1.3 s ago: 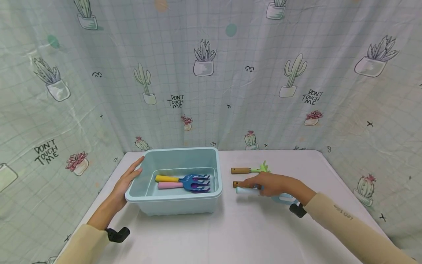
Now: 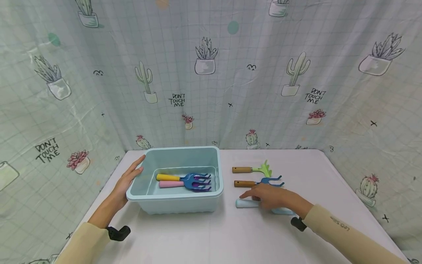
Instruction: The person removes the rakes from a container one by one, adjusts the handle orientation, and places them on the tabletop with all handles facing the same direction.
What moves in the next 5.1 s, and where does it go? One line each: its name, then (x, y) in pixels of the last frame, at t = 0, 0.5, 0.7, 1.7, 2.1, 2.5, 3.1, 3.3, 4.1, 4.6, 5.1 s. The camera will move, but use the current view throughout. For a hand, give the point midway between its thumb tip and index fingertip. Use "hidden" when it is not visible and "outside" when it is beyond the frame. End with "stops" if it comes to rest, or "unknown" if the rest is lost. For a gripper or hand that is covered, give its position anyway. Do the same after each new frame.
right hand: (251, 201) (252, 203) (249, 200) (207, 157) (184, 155) (172, 156) (167, 166) (165, 170) (164, 177) (166, 179) (167, 177)

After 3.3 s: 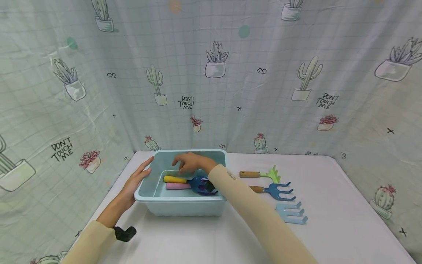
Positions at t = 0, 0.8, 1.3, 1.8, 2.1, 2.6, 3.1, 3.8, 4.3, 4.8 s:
blue rake with yellow handle: (190, 181) (190, 181) (190, 181) (191, 180) (189, 177) (188, 174) (191, 166) (201, 162) (226, 161) (253, 162)
right hand: (173, 171) (172, 178) (174, 181) (175, 179) (174, 176) (173, 172) (175, 164) (184, 160) (207, 159) (235, 160)

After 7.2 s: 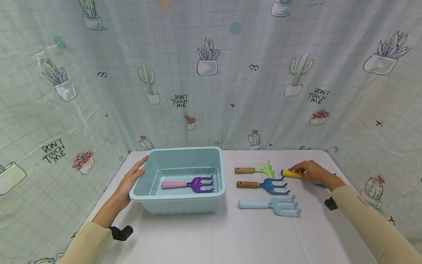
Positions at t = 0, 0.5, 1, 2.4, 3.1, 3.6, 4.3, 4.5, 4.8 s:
right hand: (295, 174) (296, 174) (291, 169) (204, 157) (172, 165) (170, 172) (170, 181) (172, 183) (175, 185)

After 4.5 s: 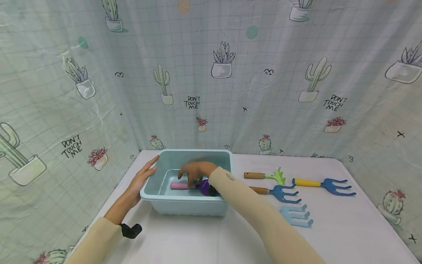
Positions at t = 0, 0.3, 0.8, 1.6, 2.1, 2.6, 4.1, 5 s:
purple rake with pink handle: (196, 186) (196, 186) (197, 186) (195, 179) (193, 172) (202, 160) (258, 154) (317, 175)
right hand: (182, 183) (184, 186) (186, 187) (182, 179) (178, 173) (186, 160) (237, 152) (295, 169)

